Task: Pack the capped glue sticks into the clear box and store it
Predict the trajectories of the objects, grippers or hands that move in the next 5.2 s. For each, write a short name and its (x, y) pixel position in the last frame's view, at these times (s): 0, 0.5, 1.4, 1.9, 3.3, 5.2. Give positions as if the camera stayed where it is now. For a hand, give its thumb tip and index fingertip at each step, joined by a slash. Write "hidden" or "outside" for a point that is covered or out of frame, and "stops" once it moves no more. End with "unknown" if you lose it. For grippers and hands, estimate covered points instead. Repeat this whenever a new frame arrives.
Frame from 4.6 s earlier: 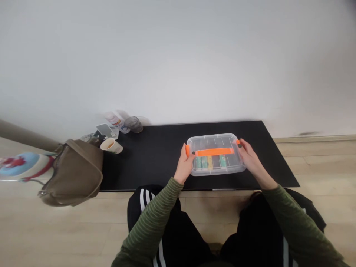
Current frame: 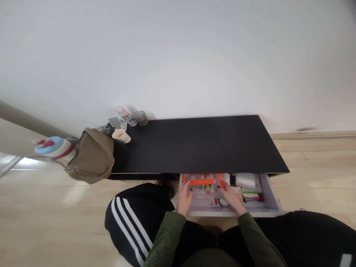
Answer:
clear plastic box with orange latches: (202, 188) (202, 183) hidden hidden hidden (245, 185)
clear lid with orange handle: (202, 182) (201, 177) hidden hidden hidden (245, 185)
cabinet drawer: (229, 196) (227, 191) (224, 176) (224, 169) (225, 176) (225, 187)
left hand: (192, 192)/(193, 182) (206, 207)/(209, 216) (206, 180)/(208, 176) (171, 220)/(194, 184) (209, 182)/(207, 166) (218, 201)/(221, 193)
right hand: (220, 188)/(219, 182) (214, 207)/(213, 213) (212, 183)/(208, 175) (305, 232)/(309, 191) (219, 177)/(218, 177) (274, 179)/(275, 175)

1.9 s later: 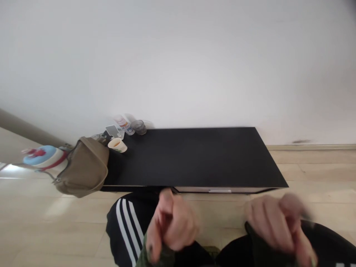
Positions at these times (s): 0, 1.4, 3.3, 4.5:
clear plastic box with orange latches: hidden hidden (244, 202) (211, 155)
clear lid with orange handle: hidden hidden (244, 202) (210, 152)
cabinet drawer: (222, 190) (223, 189) (224, 202) hidden
yellow glue stick: hidden hidden (233, 185) (205, 158)
left hand: (165, 249)/(192, 207) (207, 196)/(206, 178) (216, 218)/(220, 210) (188, 143)/(188, 147)
right hand: (310, 266)/(310, 220) (218, 190)/(217, 190) (274, 197)/(274, 192) (232, 147)/(230, 149)

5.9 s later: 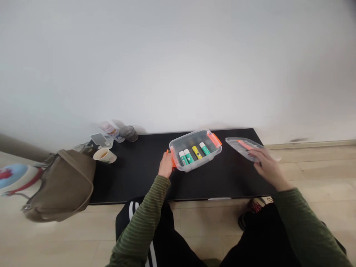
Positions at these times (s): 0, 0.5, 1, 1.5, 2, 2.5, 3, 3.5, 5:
clear plastic box with orange latches: hidden (195, 150) (195, 155) (186, 151) (189, 154) stops
yellow glue stick: (197, 153) (197, 153) (196, 153) (195, 153) (211, 183) (217, 179) (219, 180) (218, 181) hidden
green and white glue stick: (205, 149) (205, 149) (204, 149) (204, 148) (210, 179) (215, 172) (218, 174) (216, 174) (232, 158)
yellow glue stick cap: (194, 148) (194, 148) (193, 150) (193, 153) hidden hidden hidden hidden (211, 162)
white glue stick cap: (202, 145) (202, 145) (202, 145) (201, 146) (206, 176) (210, 170) (212, 172) (207, 171) (215, 166)
right hand: (256, 163)/(247, 154) (252, 169)/(243, 164) unknown

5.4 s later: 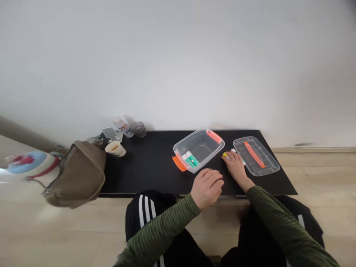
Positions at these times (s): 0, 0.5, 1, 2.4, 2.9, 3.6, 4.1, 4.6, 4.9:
green and white glue stick: (189, 161) (189, 161) hidden (230, 172) (231, 170) (230, 167) stops
green and white glue stick: (193, 159) (193, 159) hidden (234, 169) (236, 168) (235, 162) stops
white glue stick cap: (224, 160) (229, 154) stops
white glue stick cap: (185, 157) hidden hidden (221, 172) (219, 167) (219, 161) stops
left hand: (219, 184)/(224, 184) (185, 165)/(187, 156) (192, 171)/(188, 161) (223, 176)/(217, 172) (217, 171)/(220, 162) (225, 228)/(222, 224) (206, 155)/(209, 177) (216, 160)/(216, 175) (218, 165)/(218, 156)
right hand: (226, 161)/(222, 158) (192, 156)/(191, 154) (188, 161)/(188, 156) (232, 177)/(233, 169) (231, 175)/(237, 168) (234, 224)/(230, 222) unknown

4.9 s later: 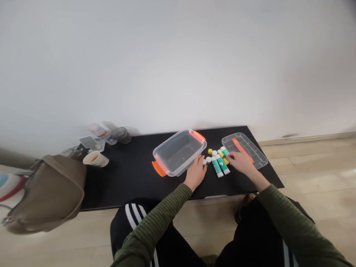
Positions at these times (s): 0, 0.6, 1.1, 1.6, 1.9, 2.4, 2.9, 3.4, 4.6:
green and white glue stick: (217, 167) (213, 165) (215, 166) (210, 174) (209, 174) (209, 176) (212, 177) (220, 163) (209, 164)
white glue stick cap: (204, 162) (204, 167) (202, 168) (197, 167) (196, 167) (199, 169) (205, 169) (216, 158) (205, 159)
white glue stick cap: (209, 159) (209, 159) (209, 159) (209, 159) (209, 159) (209, 159) (209, 159) hidden (201, 173)
left hand: (205, 166)/(205, 157) (204, 170)/(203, 166) (202, 166)/(201, 166) (198, 166)/(198, 167) (197, 165)/(197, 166) (201, 168)/(201, 167) (206, 169)/(207, 166) (206, 170)/(210, 161) (206, 174)/(203, 169)
right hand: (227, 156)/(229, 160) (213, 169)/(220, 171) (216, 170)/(219, 171) (212, 178)/(214, 175) (213, 177)/(214, 172) (213, 179)/(212, 173) (214, 180)/(216, 181) (219, 168)/(224, 168) (218, 165)/(222, 165)

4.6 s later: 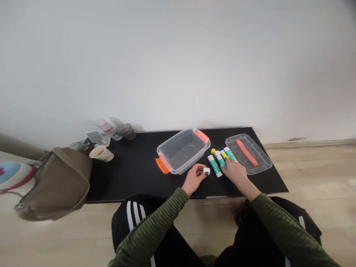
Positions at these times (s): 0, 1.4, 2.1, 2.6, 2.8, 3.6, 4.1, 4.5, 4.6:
green and white glue stick: (221, 161) (216, 172) (217, 175) (215, 175) (212, 168) (207, 168) (209, 171) (211, 173) (211, 173)
white glue stick cap: (206, 171) (204, 166) (206, 171) (206, 169) (206, 160) stops
left hand: (209, 174)/(206, 169) (203, 166)/(203, 163) (207, 171)/(206, 166) (208, 170)/(208, 166) (207, 170)/(204, 163) (207, 178)/(208, 167) (211, 168)/(218, 160) (214, 157)/(219, 150) (213, 156)/(218, 153)
right hand: (222, 166)/(226, 165) (218, 176)/(217, 171) (217, 180)/(214, 174) (216, 179)/(213, 177) (217, 170)/(216, 168) (213, 171)/(213, 168) (225, 161)/(223, 158) (230, 158)/(229, 157) (227, 159)/(228, 159)

